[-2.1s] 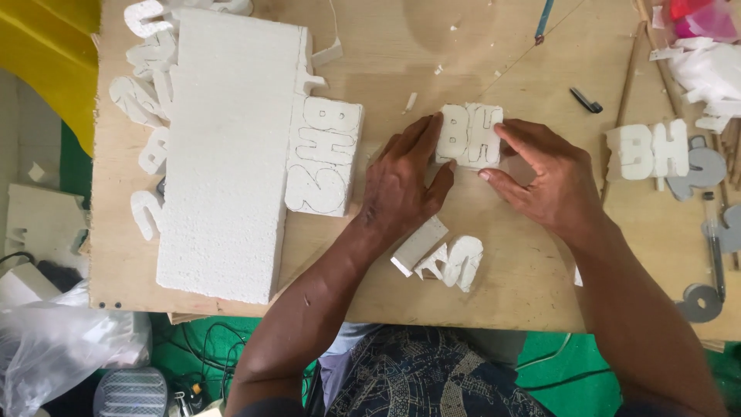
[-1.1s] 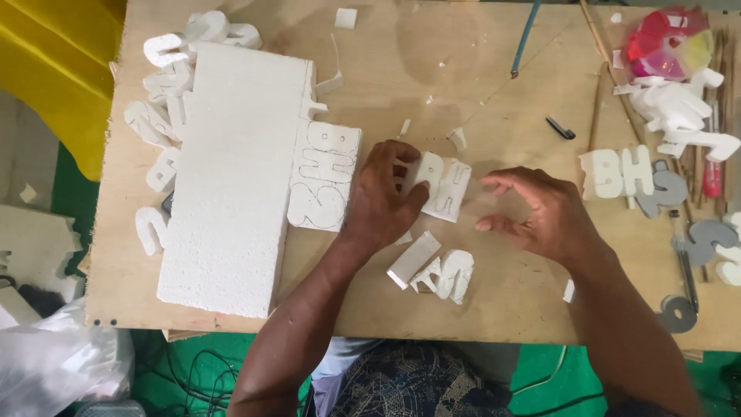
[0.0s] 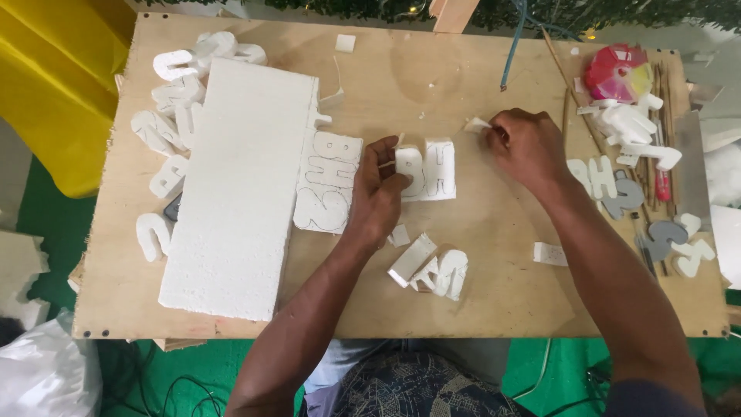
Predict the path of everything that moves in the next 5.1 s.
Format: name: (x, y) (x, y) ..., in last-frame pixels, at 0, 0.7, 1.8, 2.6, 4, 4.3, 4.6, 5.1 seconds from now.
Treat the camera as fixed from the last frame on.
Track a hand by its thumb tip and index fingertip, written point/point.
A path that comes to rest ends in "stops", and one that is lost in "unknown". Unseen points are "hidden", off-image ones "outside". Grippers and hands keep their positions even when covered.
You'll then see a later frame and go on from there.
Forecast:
white foam block with letters BH: (424, 170) (445, 151) (443, 172) (450, 187) (467, 171) (468, 168) stops
small white foam scrap: (476, 124) (495, 190) hidden hidden hidden hidden hidden hidden
left hand: (408, 181)/(401, 140) (425, 177)/(408, 159) (420, 177)/(414, 145) (423, 193)/(414, 186) (436, 186)/(438, 171) (438, 184)/(439, 169) stops
right hand: (490, 130)/(492, 130) (502, 197)/(497, 176) (498, 190)/(493, 174) (469, 200)/(475, 159) (473, 199)/(466, 158) (472, 196)/(466, 155) stops

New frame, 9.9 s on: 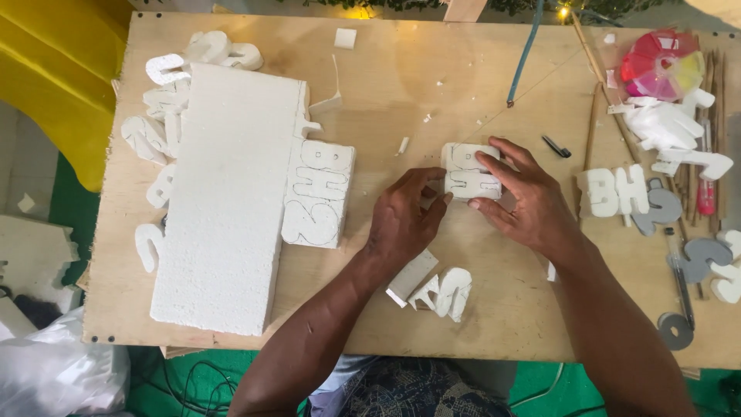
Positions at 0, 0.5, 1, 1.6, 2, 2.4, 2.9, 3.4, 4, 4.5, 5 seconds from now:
left hand: (443, 197)/(443, 173) (441, 193)/(443, 172) (442, 192)/(444, 171) (442, 192)/(442, 168) (440, 190)/(442, 167) (440, 190)/(440, 167) (438, 189)/(438, 181) (438, 186)/(439, 178) stops
right hand: (476, 203)/(479, 161) (475, 201)/(479, 160) (472, 199)/(479, 157) (473, 197)/(479, 155) (471, 196)/(478, 153) (470, 193)/(478, 151) stops

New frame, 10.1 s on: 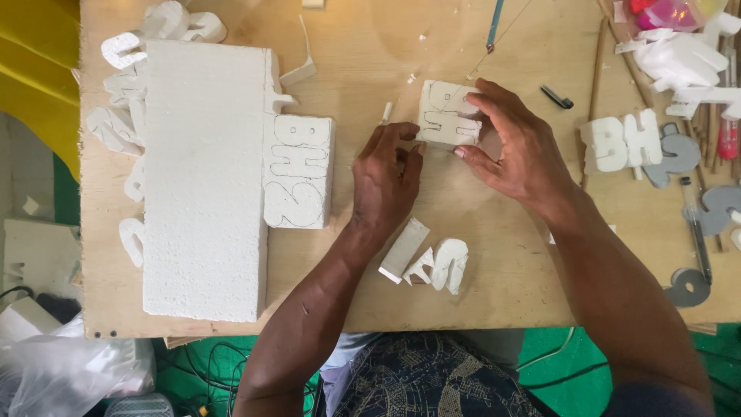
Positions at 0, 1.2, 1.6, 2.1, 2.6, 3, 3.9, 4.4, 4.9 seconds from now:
white foam block with letters BH: (450, 112) (453, 115) (454, 115) (458, 116) (460, 116) (462, 116) (466, 117) (470, 120) (492, 131)
left hand: (414, 144)/(416, 131) (418, 146)/(418, 132) (418, 148)/(419, 132) (420, 150)/(422, 132) (422, 152)/(424, 131) (425, 153)/(427, 133) (431, 158)/(433, 135) (436, 160)/(436, 136) (449, 171)/(451, 150)
right hand: (458, 147)/(471, 96) (460, 150)/(475, 97) (462, 150)/(476, 98) (465, 151)/(479, 99) (467, 153)/(481, 100) (470, 154)/(484, 101) (476, 156)/(489, 104) (479, 158)/(492, 108) (502, 170)/(519, 105)

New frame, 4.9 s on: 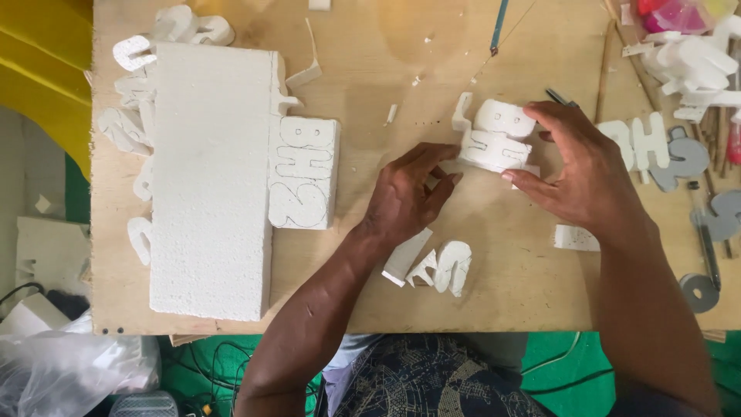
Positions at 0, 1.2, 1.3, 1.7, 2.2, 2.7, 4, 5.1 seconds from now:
white foam block with letters BH: (498, 136) (505, 171) (514, 164) (505, 177) (477, 196) (482, 169) stops
curved white foam offcut: (461, 111) (390, 162) (391, 174) (395, 191) stops
left hand: (455, 175)/(456, 154) (401, 162)/(399, 141) (388, 175)/(400, 158) (432, 173)/(422, 183) (451, 192)/(449, 160) (449, 189)/(442, 161) (465, 240)/(472, 240) (419, 172)/(416, 149)
right hand: (508, 175)/(525, 110) (523, 206)/(539, 134) (531, 199)/(552, 127) (520, 210)/(539, 140) (498, 230)/(506, 162) (498, 223)/(501, 145) (503, 212)/(503, 153) (501, 207)/(494, 157)

